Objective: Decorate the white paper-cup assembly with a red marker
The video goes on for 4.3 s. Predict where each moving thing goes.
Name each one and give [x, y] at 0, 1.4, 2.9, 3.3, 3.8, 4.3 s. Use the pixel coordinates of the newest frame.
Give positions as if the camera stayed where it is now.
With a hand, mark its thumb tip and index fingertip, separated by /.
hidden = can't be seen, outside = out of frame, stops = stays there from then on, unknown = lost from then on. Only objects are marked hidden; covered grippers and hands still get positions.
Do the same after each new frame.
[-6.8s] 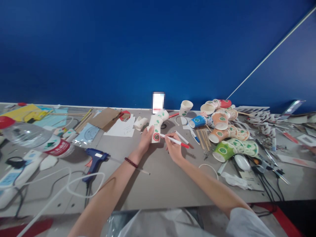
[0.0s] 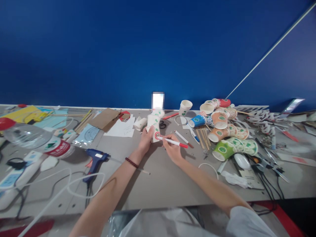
right hand: [162, 138]/[163, 139] [162, 138]/[162, 140] [162, 137]/[164, 131] stops

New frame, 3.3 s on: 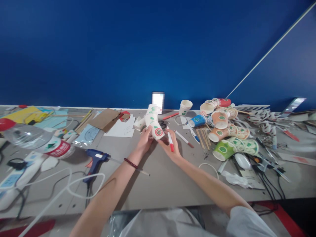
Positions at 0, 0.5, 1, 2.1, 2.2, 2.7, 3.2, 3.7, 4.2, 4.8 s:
red and white marker: [170, 140] [169, 140] [169, 140] [169, 148] [170, 146] stops
left hand: [151, 124]/[153, 125] [153, 124]/[155, 125] [154, 126]/[153, 125] [144, 121]/[155, 126] [145, 121]/[155, 126] [146, 124]/[155, 125] stops
right hand: [158, 140]/[164, 130] [160, 141]/[164, 130] [160, 139]/[164, 130] [161, 143]/[156, 138] [162, 142]/[159, 137] [162, 140]/[161, 139] stops

